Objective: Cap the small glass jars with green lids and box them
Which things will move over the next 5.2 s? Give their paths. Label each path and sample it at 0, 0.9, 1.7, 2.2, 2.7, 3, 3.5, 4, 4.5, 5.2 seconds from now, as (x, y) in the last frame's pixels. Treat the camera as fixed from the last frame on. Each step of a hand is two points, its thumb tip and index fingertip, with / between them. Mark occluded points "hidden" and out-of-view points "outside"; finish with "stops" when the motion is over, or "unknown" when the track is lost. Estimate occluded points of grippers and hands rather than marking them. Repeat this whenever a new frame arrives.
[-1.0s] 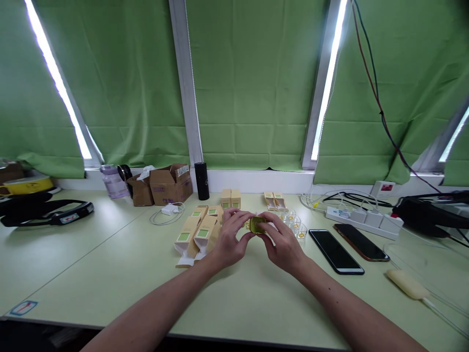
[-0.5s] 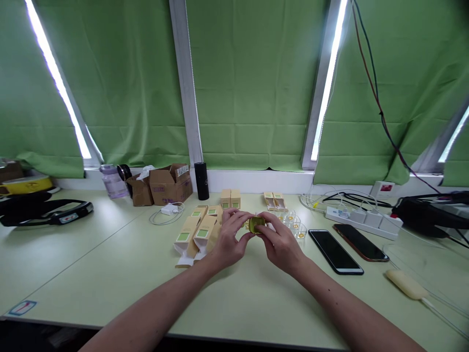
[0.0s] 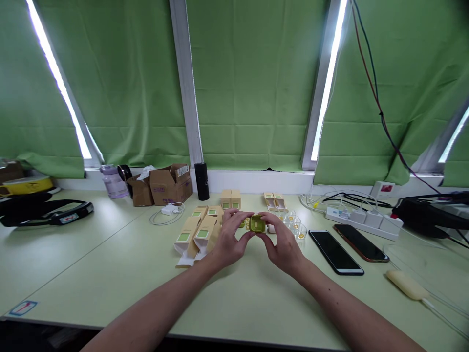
green square lid: (257, 224) (255, 226) (256, 223) (247, 215) (248, 217) (248, 217) (248, 217) (250, 219) (250, 218) (253, 223)
white inner cap: (271, 229) (271, 229) (271, 229) (272, 227) (271, 226) (271, 221) (271, 213) (269, 218) (267, 219) (262, 223)
left hand: (237, 231)/(239, 216) (234, 219)/(235, 232) (238, 232)/(240, 217) (229, 220)/(233, 218) (229, 222)/(235, 219) (229, 221)/(234, 218) (229, 221)/(234, 215) (234, 221)/(238, 218) (235, 218)/(237, 219) (239, 224)/(234, 217)
right hand: (247, 233)/(244, 219) (246, 233)/(241, 219) (254, 219)/(250, 214) (261, 231)/(254, 225) (262, 231)/(256, 229) (262, 225)/(257, 219) (258, 215)/(254, 214) (252, 223)/(252, 212) (250, 219)/(249, 215) (242, 227)/(243, 221)

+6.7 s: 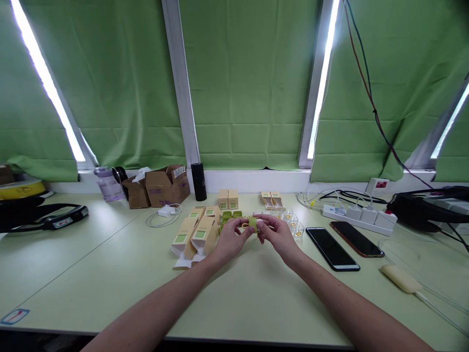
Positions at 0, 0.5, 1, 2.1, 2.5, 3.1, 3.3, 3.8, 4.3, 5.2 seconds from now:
left hand: (239, 227)/(235, 224) (237, 232)/(238, 216) (235, 226)/(235, 209) (238, 226)/(241, 218) stops
right hand: (240, 222)/(237, 219) (242, 222)/(242, 223) (238, 229)/(239, 227) (240, 233)/(234, 221) (240, 232)/(234, 223) (242, 233)/(235, 219) (241, 233)/(233, 224) (240, 232)/(233, 226) (240, 235)/(234, 220) (246, 218)/(241, 224)

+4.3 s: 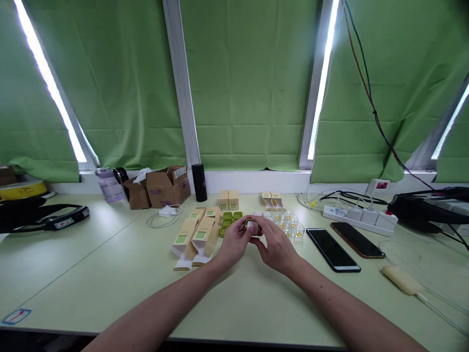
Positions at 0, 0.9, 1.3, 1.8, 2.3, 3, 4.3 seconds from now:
green square lid: (250, 224) (255, 225) (253, 223) (251, 218) (245, 214) (244, 214) (239, 211)
white inner cap: (252, 227) hidden hidden (253, 223) (248, 219) (248, 219) (243, 215)
small clear glass jar: (299, 233) (299, 233) (299, 233) (299, 233) (298, 232) (298, 214) (258, 228)
left hand: (240, 227)/(240, 219) (233, 232)/(239, 219) (235, 230)/(236, 217) (236, 219)/(237, 223) (229, 215)/(233, 222) (228, 216)/(231, 222) (223, 212)/(227, 216)
right hand: (240, 235)/(234, 221) (247, 219)/(242, 224) (247, 219)/(242, 230) (247, 221)/(241, 230) (283, 227)/(276, 223) (271, 218)/(272, 218) (244, 240)/(240, 218)

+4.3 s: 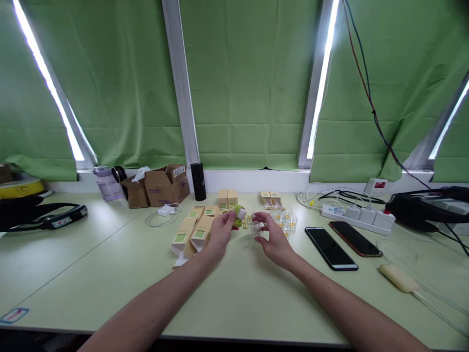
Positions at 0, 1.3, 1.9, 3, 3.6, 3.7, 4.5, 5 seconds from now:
green square lid: (238, 210) (247, 216) (250, 219) stops
white inner cap: (242, 214) (250, 221) hidden hidden hidden hidden hidden hidden
left hand: (222, 211)/(226, 215) (232, 218)/(232, 217) (233, 220)/(233, 221) (234, 222)/(233, 220) (236, 230)/(232, 216) stops
right hand: (243, 239)/(239, 217) (239, 234)/(243, 216) (239, 233)/(242, 218) (240, 232)/(242, 218) (244, 224)/(243, 213) stops

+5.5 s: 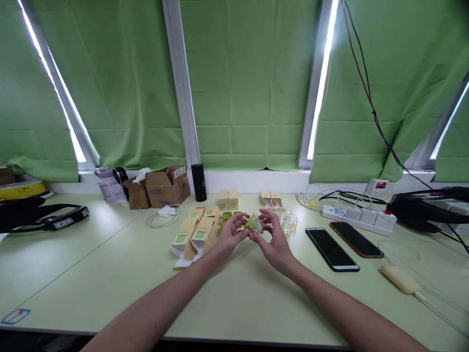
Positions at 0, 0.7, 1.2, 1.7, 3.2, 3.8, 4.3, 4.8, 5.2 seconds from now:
green square lid: (252, 223) (247, 225) (250, 238) (253, 241) (255, 246) stops
small clear glass jar: (255, 225) (251, 229) (253, 243) (255, 248) (256, 253) stops
small tan carton with green label: (266, 198) (266, 198) (265, 198) (265, 198) (257, 202) (252, 225) (251, 223) (248, 210) (247, 210)
left hand: (236, 232)/(234, 219) (237, 233)/(231, 223) (243, 249)/(238, 238) (246, 254)/(241, 242) (234, 216)/(233, 203) (229, 231)/(231, 227) (230, 232)/(230, 223) (230, 224)/(222, 206) (227, 216)/(220, 210)
right hand: (235, 235)/(243, 213) (248, 221)/(245, 216) (256, 206)/(253, 211) (249, 211)/(250, 205) (246, 217)/(249, 201) (250, 230)/(241, 225) (250, 233)/(240, 222) (247, 231)/(249, 210) (245, 231)/(238, 215)

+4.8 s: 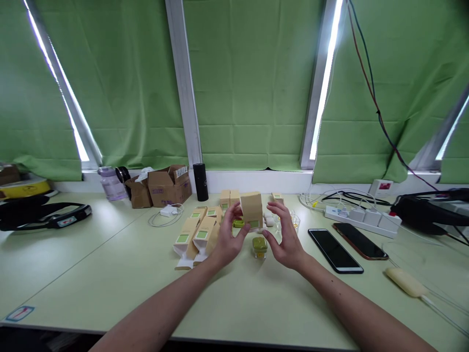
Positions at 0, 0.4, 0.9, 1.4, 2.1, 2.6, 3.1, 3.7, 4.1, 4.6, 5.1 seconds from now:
left hand: (233, 224)/(225, 206) (230, 216)/(222, 209) (236, 227)/(231, 211) (237, 227)/(234, 216) (238, 227)/(235, 219) (239, 228)/(236, 220) (237, 230)/(237, 216) (247, 239)/(238, 211) (238, 229)/(234, 212) (235, 226)/(232, 215) (236, 226)/(230, 215)
right hand: (250, 231)/(252, 210) (248, 231)/(241, 215) (251, 223)/(245, 211) (246, 227)/(243, 215) (246, 228)/(244, 216) (246, 228)/(244, 218) (247, 225)/(246, 216) (247, 224)/(247, 213) (249, 226)/(245, 214) (245, 232)/(243, 216) (243, 234)/(242, 217)

